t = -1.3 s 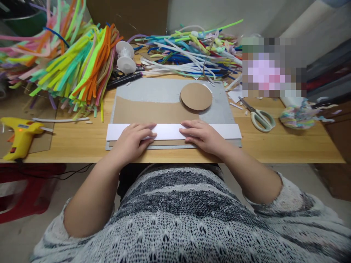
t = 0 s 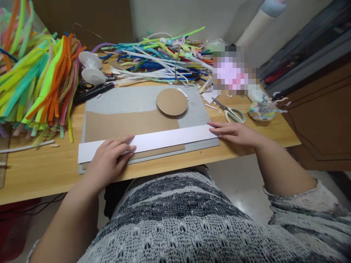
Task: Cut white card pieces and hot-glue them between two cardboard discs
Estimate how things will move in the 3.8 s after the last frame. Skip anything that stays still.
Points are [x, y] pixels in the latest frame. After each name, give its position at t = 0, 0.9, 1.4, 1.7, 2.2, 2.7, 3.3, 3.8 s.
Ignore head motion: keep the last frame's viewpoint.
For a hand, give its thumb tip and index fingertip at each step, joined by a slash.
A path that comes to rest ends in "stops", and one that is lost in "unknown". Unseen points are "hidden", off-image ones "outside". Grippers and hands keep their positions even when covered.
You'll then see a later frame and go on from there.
left hand: [133, 154]/[135, 151] [134, 153]/[135, 151] [133, 154]/[135, 151] [133, 153]/[135, 151] [133, 155]/[135, 154] [126, 170]/[125, 153] [95, 165]/[100, 158] [87, 167]/[93, 159]
right hand: [218, 137]/[208, 131] [219, 138]/[209, 133] [219, 138]/[210, 134] [198, 141]/[191, 141] [149, 158]/[131, 155] stops

